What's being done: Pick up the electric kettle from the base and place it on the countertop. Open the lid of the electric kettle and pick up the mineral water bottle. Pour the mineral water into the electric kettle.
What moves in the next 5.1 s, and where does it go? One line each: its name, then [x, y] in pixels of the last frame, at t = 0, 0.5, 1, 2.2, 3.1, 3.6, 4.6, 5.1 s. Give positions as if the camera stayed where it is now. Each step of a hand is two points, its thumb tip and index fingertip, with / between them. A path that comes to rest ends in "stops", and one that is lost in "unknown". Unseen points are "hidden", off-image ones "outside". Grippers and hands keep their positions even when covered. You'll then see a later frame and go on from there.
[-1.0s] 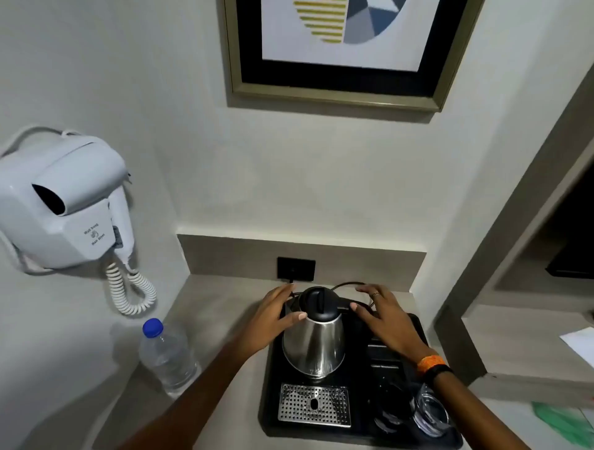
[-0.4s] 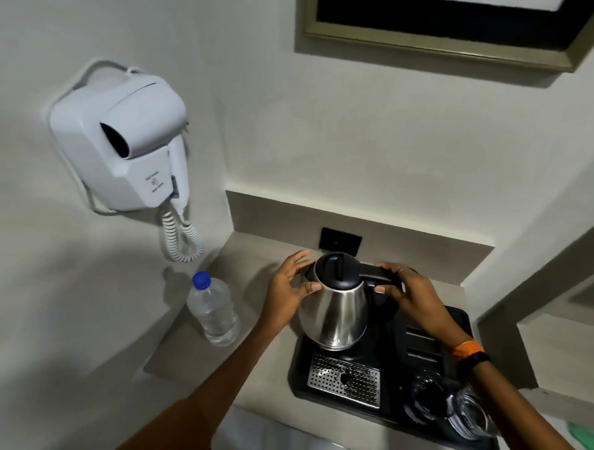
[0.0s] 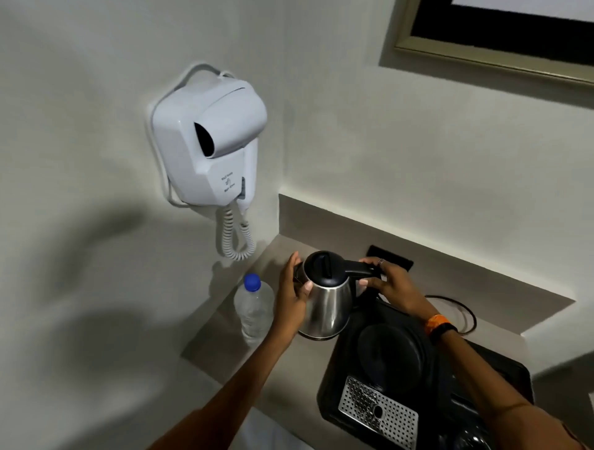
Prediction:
steel electric kettle with black lid: [324, 297] [312, 300] [316, 304] stops
clear plastic water bottle: [255, 310] [255, 310] [255, 310] [262, 313] [255, 299] [234, 287] [229, 288] [244, 305]
blue bottle cap: [251, 282] [251, 282] [251, 282] [241, 278] [266, 261] hidden hidden [284, 262]
left hand: [308, 285]/[295, 255] [302, 295]/[288, 271] [299, 301]/[296, 277] [268, 277]/[267, 266] [291, 297]/[285, 270] [296, 300]/[289, 269] [296, 299]/[290, 269] [300, 299]/[292, 272]
right hand: [365, 284]/[360, 266] [348, 289]/[342, 271] [312, 277]/[320, 263] [343, 256]/[334, 264] [340, 252]/[331, 256] [341, 254]/[332, 260] [344, 257]/[345, 247] [343, 259]/[341, 249]

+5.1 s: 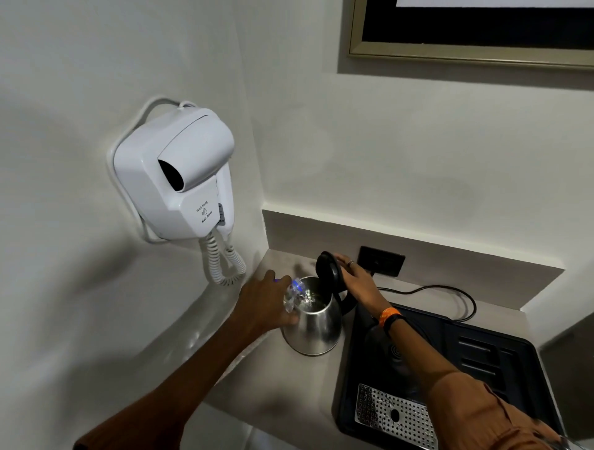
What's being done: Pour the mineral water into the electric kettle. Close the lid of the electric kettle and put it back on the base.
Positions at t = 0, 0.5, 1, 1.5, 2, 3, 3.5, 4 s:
steel electric kettle with black lid: [313, 318] [311, 317] [310, 318] [309, 317] [309, 318] [365, 310] [413, 346] [414, 344]
clear plastic water bottle: [243, 329] [253, 333] [255, 340] [254, 340] [248, 341] stops
blue bottle cap: [277, 280] hidden hidden hidden [237, 312] stops
left hand: [298, 315]/[286, 289] [267, 317]/[245, 302] [245, 300]/[246, 289] [245, 303]/[256, 293] [224, 309]/[227, 288] [375, 319]/[340, 265] [424, 353]/[393, 301] [415, 349]/[392, 300]
right hand: [335, 266]/[332, 256] [336, 263]/[332, 255] [335, 263]/[331, 255] [310, 284]/[313, 275] [322, 285]/[320, 273] [414, 307]/[414, 279] [457, 348]/[462, 318] [474, 320]/[460, 309]

